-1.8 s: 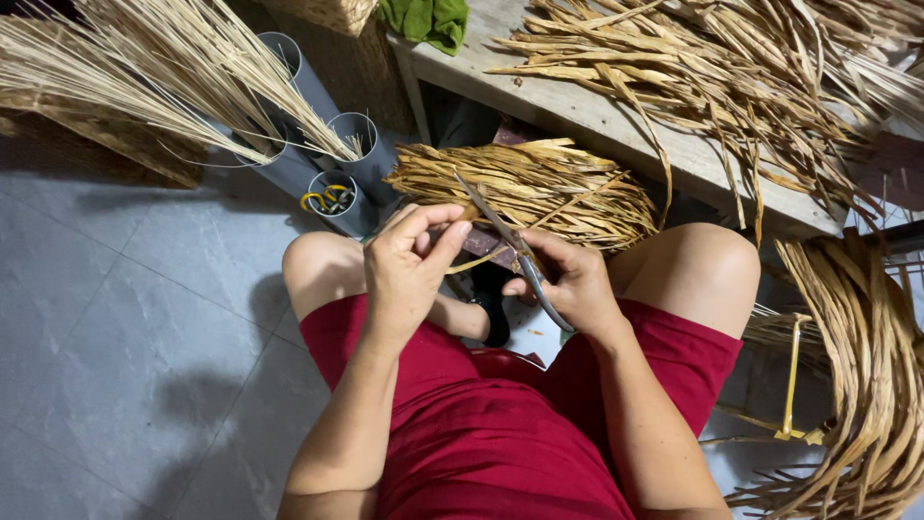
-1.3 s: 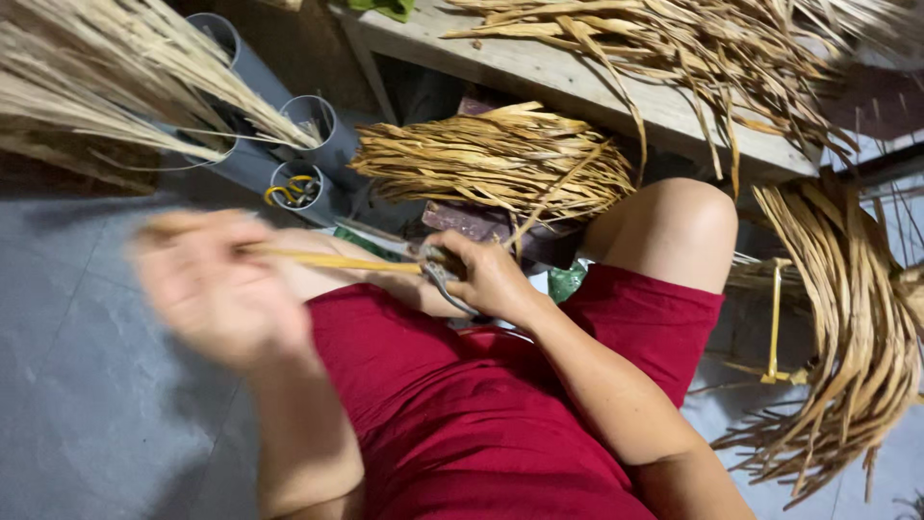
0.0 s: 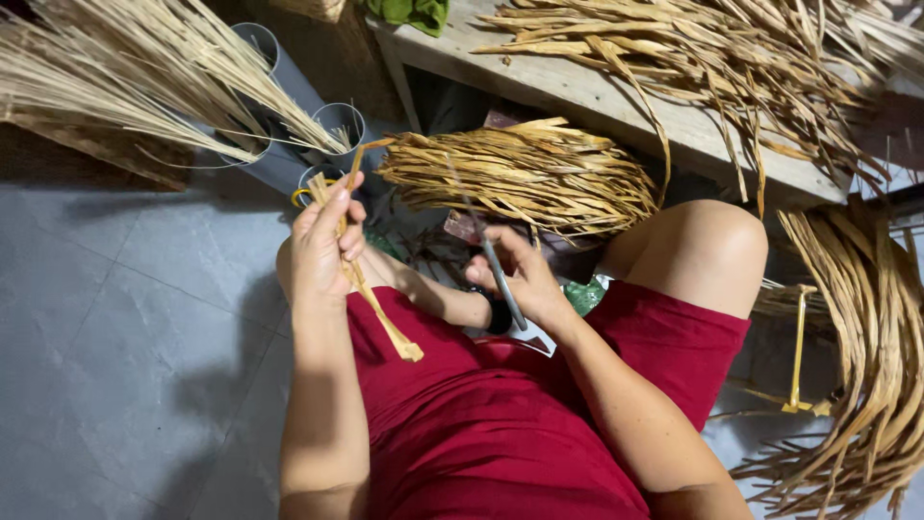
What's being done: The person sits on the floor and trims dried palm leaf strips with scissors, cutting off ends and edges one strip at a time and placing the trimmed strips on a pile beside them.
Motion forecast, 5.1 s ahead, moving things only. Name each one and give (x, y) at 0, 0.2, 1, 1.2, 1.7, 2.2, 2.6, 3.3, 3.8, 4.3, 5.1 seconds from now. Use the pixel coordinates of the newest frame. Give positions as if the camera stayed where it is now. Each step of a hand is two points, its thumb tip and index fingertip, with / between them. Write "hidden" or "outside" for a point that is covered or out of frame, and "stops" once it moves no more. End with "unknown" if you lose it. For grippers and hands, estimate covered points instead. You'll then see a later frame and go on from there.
large metal scissors: (484, 241) (450, 260) (461, 246) (558, 197) (807, 205) (820, 202) (770, 185) (719, 173) (580, 195) (504, 233) (524, 227)
dried palm leaf strip: (367, 295) (345, 315) (285, 372) (366, 368) outside (617, 1) (576, 17) stops
dried palm leaf strip: hidden hidden hidden hidden hidden hidden hidden (491, 122) (508, 205) (399, 185) (456, 248)
left hand: (342, 195)/(356, 180) (318, 211)/(337, 198) (292, 266)/(308, 252) (326, 222)/(322, 209) outside outside/(552, 1) (513, 123)/(509, 123) (509, 131)/(503, 133) (519, 218)/(525, 202) (383, 168)/(398, 145) (458, 255)/(476, 248)
right hand: (469, 273)/(471, 242) (457, 287)/(443, 268) (453, 268)/(448, 251) (536, 226)/(531, 204) (782, 235)/(760, 195) (809, 236)/(772, 201) (761, 219)/(727, 188) (708, 197)/(679, 172) (546, 217)/(559, 189) (492, 268)/(494, 245) (516, 282)/(516, 222)

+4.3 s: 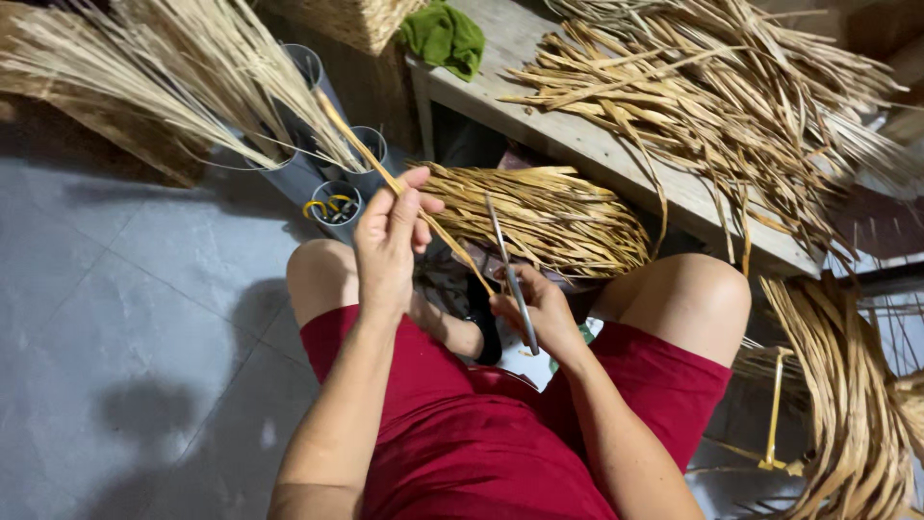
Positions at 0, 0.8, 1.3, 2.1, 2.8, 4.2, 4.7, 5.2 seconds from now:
large metal scissors: (508, 269) (531, 264) (529, 268) (495, 315) (500, 278) (709, 277) (687, 258) (675, 245)
dried palm leaf strip: (419, 211) (467, 276) (425, 267) (416, 376) (413, 350) hidden hidden hidden
left hand: (411, 193)/(426, 174) (469, 282)/(486, 278) (429, 271)/(446, 265) (366, 237)/(380, 238) (411, 241)/(421, 232) unknown
right hand: (494, 300)/(497, 279) (519, 315)/(524, 258) (513, 312)/(519, 267) (491, 313)/(494, 284) (478, 315)/(498, 267) (684, 288)/(679, 261) (663, 274)/(650, 253) (655, 254)/(647, 238)

